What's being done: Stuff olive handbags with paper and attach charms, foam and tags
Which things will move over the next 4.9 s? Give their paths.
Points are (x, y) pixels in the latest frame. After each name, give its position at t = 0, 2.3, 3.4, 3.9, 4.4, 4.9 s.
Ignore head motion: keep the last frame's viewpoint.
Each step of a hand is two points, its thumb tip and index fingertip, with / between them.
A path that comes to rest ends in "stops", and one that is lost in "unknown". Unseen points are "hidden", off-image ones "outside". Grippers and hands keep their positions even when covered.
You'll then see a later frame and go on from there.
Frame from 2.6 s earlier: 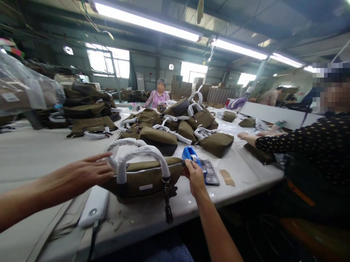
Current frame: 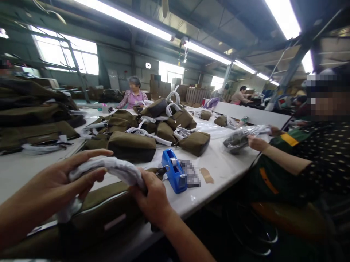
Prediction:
olive handbag with white-wrapped handles: (96, 218) (100, 198) (97, 219) (100, 218) (104, 217) (88, 231)
white serrated foam strip: hidden hidden (139, 173) (144, 187) (132, 169) (130, 156)
leopard-print bag charm: hidden (144, 193) hidden hidden hidden (156, 200)
left hand: (106, 172)/(105, 155) (96, 151)/(94, 144) (121, 173)/(119, 148) (121, 175)/(120, 147) (108, 167)/(112, 147) (111, 160)/(116, 158)
right hand: (130, 188)/(135, 169) (144, 153)/(147, 156) (127, 185)/(122, 184) (137, 182)/(126, 191) (117, 176)/(118, 194) (121, 180)/(128, 176)

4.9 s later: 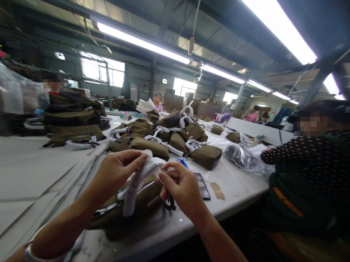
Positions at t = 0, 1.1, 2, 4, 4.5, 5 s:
olive handbag with white-wrapped handles: (134, 205) (125, 214) (129, 217) hidden (131, 193) (134, 195)
white serrated foam strip: (149, 159) (149, 158) (149, 160) (130, 174) stops
leopard-print bag charm: (170, 203) (168, 204) (171, 206) (163, 204) (163, 204) (162, 200)
left hand: (150, 157)/(149, 156) (148, 156)/(149, 151) (150, 155)/(146, 145) unknown
right hand: (158, 172)/(159, 172) (151, 162)/(148, 169) (153, 166)/(149, 165) (214, 186)/(216, 179) (202, 184)/(200, 180) (167, 202)/(167, 196)

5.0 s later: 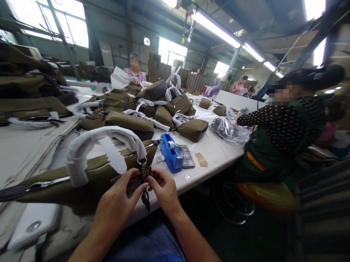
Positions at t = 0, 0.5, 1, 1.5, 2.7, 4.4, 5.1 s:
olive handbag with white-wrapped handles: (90, 180) (93, 177) (75, 169) stops
leopard-print bag charm: (144, 175) (138, 177) (126, 173) (129, 173) (134, 175) (135, 179) (132, 177)
left hand: (145, 182)/(140, 171) (137, 178)/(134, 166) (123, 170)/(123, 162) (122, 173)/(125, 162) (121, 179)/(126, 166) (126, 180)/(127, 172) (126, 175)/(125, 167)
right hand: (147, 178)/(148, 172) (157, 180)/(149, 178) (155, 170)/(151, 172) (156, 166)/(153, 170) (159, 176)/(162, 168) (136, 184)/(139, 181) (153, 165)/(150, 164)

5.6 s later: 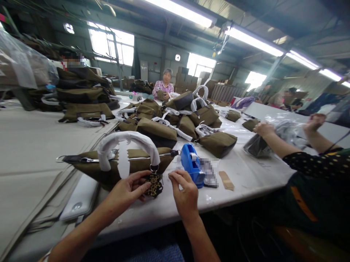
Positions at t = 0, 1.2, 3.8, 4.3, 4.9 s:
left hand: (153, 184)/(152, 173) (156, 172)/(158, 171) (150, 178)/(149, 172) (148, 175)/(149, 170) (145, 171)/(145, 170)
right hand: (171, 176)/(168, 174) (156, 174)/(155, 173) (159, 180)/(156, 183) (157, 177)/(154, 180) (168, 172)/(164, 168)

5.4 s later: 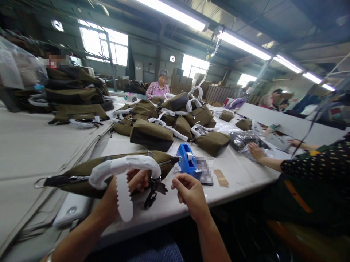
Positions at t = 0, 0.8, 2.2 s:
leopard-print bag charm: (157, 188) (156, 179) (152, 184)
left hand: (147, 171)/(145, 180) (153, 174)/(150, 172) (154, 179)/(154, 171)
right hand: (172, 179)/(172, 183) (174, 175)/(172, 174) (159, 179)/(153, 178)

